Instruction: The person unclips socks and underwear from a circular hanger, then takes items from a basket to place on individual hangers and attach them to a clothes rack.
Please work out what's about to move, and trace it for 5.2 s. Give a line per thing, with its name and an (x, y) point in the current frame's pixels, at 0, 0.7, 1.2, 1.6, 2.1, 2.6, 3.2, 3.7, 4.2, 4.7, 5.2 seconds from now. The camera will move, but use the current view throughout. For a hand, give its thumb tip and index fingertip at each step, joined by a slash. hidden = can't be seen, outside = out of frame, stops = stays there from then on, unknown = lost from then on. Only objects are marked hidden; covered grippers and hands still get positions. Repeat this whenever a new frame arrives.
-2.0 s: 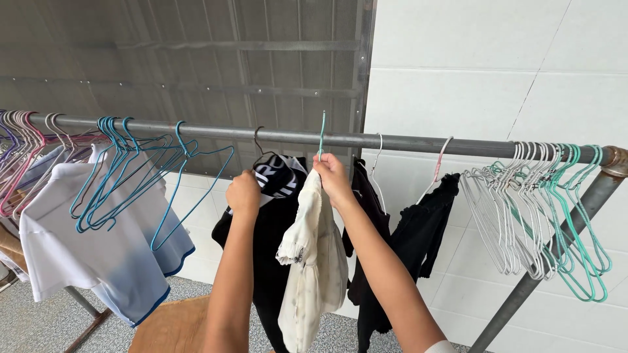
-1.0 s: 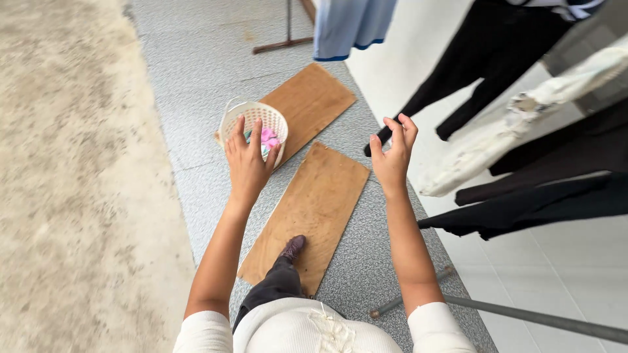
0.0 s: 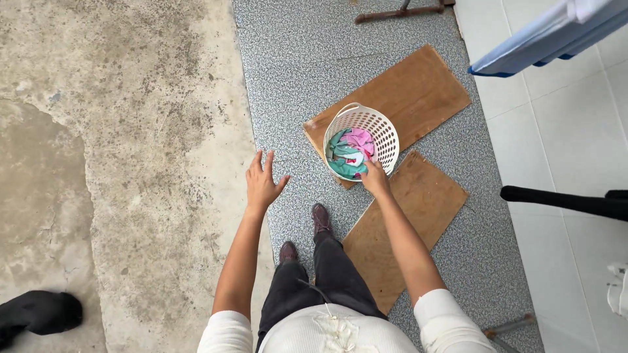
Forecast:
pink and teal hooded towel: (349, 152) (389, 148) (372, 160) (346, 141) (275, 142) (202, 202) (184, 328) outside outside outside outside
left hand: (288, 177)/(270, 152) (285, 149)/(269, 125) (300, 165)/(286, 137) (350, 162)/(349, 145) (225, 115)/(235, 104) (99, 231)/(120, 201) outside outside outside outside outside
right hand: (362, 172)/(364, 159) (371, 175)/(368, 167) (380, 131)/(378, 132) (377, 89)/(375, 83) (337, 114)/(345, 82) (269, 150)/(262, 144) outside outside outside outside outside

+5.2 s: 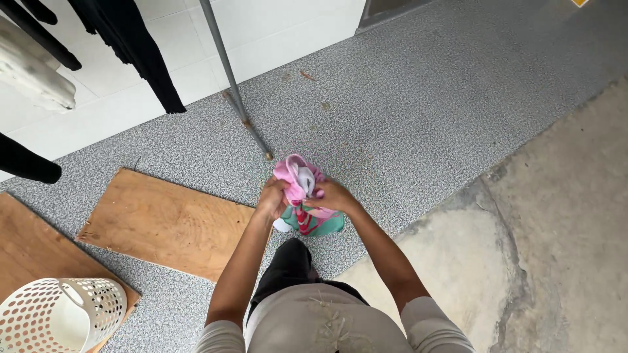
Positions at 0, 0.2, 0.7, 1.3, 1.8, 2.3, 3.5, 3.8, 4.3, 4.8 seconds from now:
pink and teal hooded towel: (302, 194) (304, 194) (300, 134) (299, 68) (297, 38) (274, 53) outside outside outside (252, 47)
left hand: (288, 183)/(292, 169) (285, 179)/(290, 166) (272, 136)/(258, 117) (289, 45)/(267, 26) (285, 28)/(282, 26) (252, 39)/(252, 42) outside outside outside (221, 36)/(206, 33)
right hand: (309, 208)/(312, 194) (310, 200)/(310, 196) (326, 111)/(327, 110) (301, 61)/(299, 55) (289, 16)/(284, 11) (289, 53)/(270, 28) outside outside outside outside

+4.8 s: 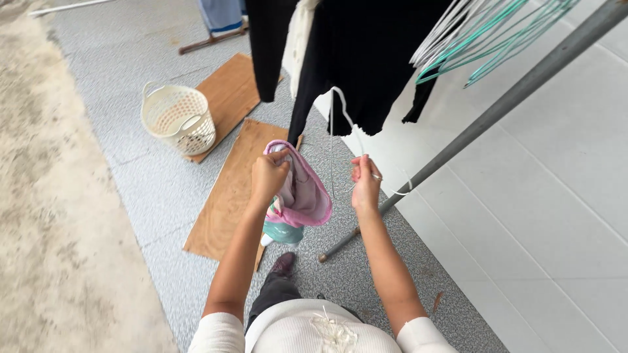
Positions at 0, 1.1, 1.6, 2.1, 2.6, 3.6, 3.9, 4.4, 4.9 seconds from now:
pink and teal hooded towel: (294, 196) (179, 220) (184, 216) (143, 224) (136, 207) (164, 204) (176, 203) (173, 197) (186, 200)
white wire hanger: (351, 152) (178, 196) (179, 190) (136, 191) (96, 180) (161, 170) (167, 170) (175, 175) (188, 170)
left hand: (286, 163)/(286, 150) (117, 201)/(122, 187) (132, 199)/(130, 193) (109, 203)/(108, 194) (67, 196)/(64, 190) (119, 180)/(117, 176) (129, 175)/(130, 177) (148, 180)/(145, 181) (147, 202)/(155, 188)
right hand: (366, 156)/(354, 164) (196, 199)/(204, 203) (185, 197)/(189, 195) (166, 183)/(166, 160) (218, 178)/(221, 172) (219, 181)/(220, 175) (235, 168)/(229, 164) (223, 182)/(214, 175) (224, 174)/(211, 160)

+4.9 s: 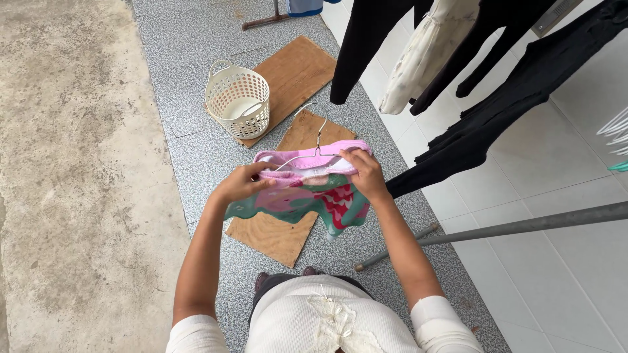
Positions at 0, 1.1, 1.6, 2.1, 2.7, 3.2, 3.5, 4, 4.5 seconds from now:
pink and teal hooded towel: (309, 186) (307, 150) (309, 141) (303, 123) (295, 124) (319, 133) (325, 133) (320, 134) (303, 128)
white wire hanger: (316, 157) (316, 118) (323, 97) (318, 72) (341, 71) (336, 104) (335, 104) (332, 96) (315, 101)
left hand: (277, 183)/(280, 168) (288, 118)/(284, 116) (293, 92)/(290, 88) (285, 68)/(284, 68) (311, 72)/(310, 69) (309, 86)/(309, 82) (308, 87)/(308, 86) (304, 88)/(305, 89) (286, 93)/(278, 89)
right hand: (345, 166)/(341, 151) (367, 151)/(375, 131) (370, 150)/(366, 142) (363, 142)/(374, 121) (300, 143)/(303, 137) (363, 164)/(359, 154) (369, 165)/(370, 157) (383, 150)/(400, 134) (359, 136)/(357, 130)

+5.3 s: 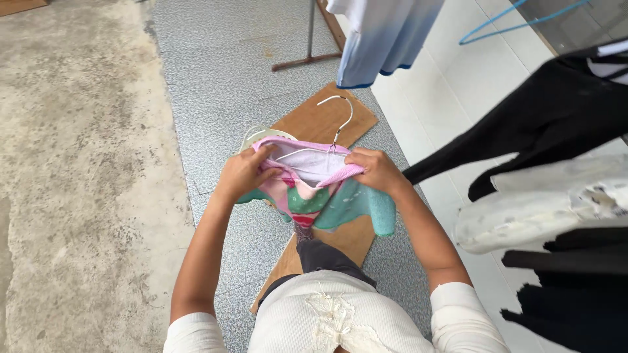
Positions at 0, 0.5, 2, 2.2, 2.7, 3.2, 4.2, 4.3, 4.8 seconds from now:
pink and teal hooded towel: (314, 188) (278, 176) (456, 70) (506, 74) (492, 96) (497, 139) stops
white wire hanger: (324, 157) (291, 137) (589, 11) outside (611, 43) hidden hidden hidden hidden
black bra: hidden hidden hidden hidden hidden (296, 123) (291, 172) (292, 172) (283, 94)
left hand: (279, 172)/(274, 148) (239, 133)/(219, 103) outside outside outside (320, 60)/(319, 35) (275, 136)/(275, 120) (276, 137)/(275, 121) (277, 104)/(267, 94)
right hand: (348, 174)/(346, 165) (309, 157)/(305, 139) (506, 47)/(553, 30) (600, 16)/outside (547, 64)/(585, 54) (425, 88)/(445, 77) (295, 171)/(295, 175) (296, 171)/(293, 175) (292, 109)/(293, 112)

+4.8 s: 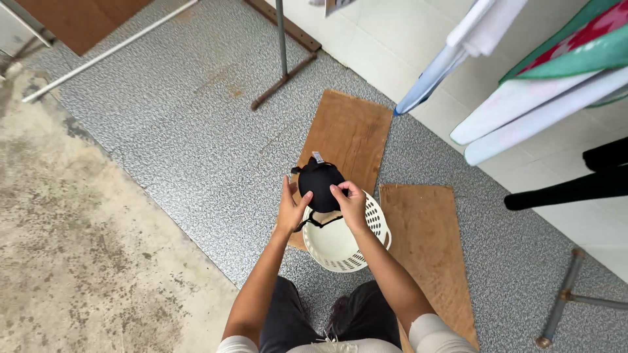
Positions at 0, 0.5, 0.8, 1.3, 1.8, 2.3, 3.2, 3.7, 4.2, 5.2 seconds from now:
black bra: (320, 186) (357, 241) (352, 262) (378, 344) outside outside outside (225, 336) (149, 211) outside
left hand: (311, 194)/(285, 177) (345, 253)/(330, 215) (347, 240)/(353, 236) (345, 228)/(358, 229) outside outside (286, 291)/(288, 280) (155, 298)/(161, 282) (86, 215)/(90, 205) outside
right hand: (333, 188)/(336, 191) (381, 203)/(380, 177) (374, 233)/(364, 212) (385, 278)/(385, 267) outside outside outside (340, 233)/(350, 223) (271, 169)/(253, 158) outside

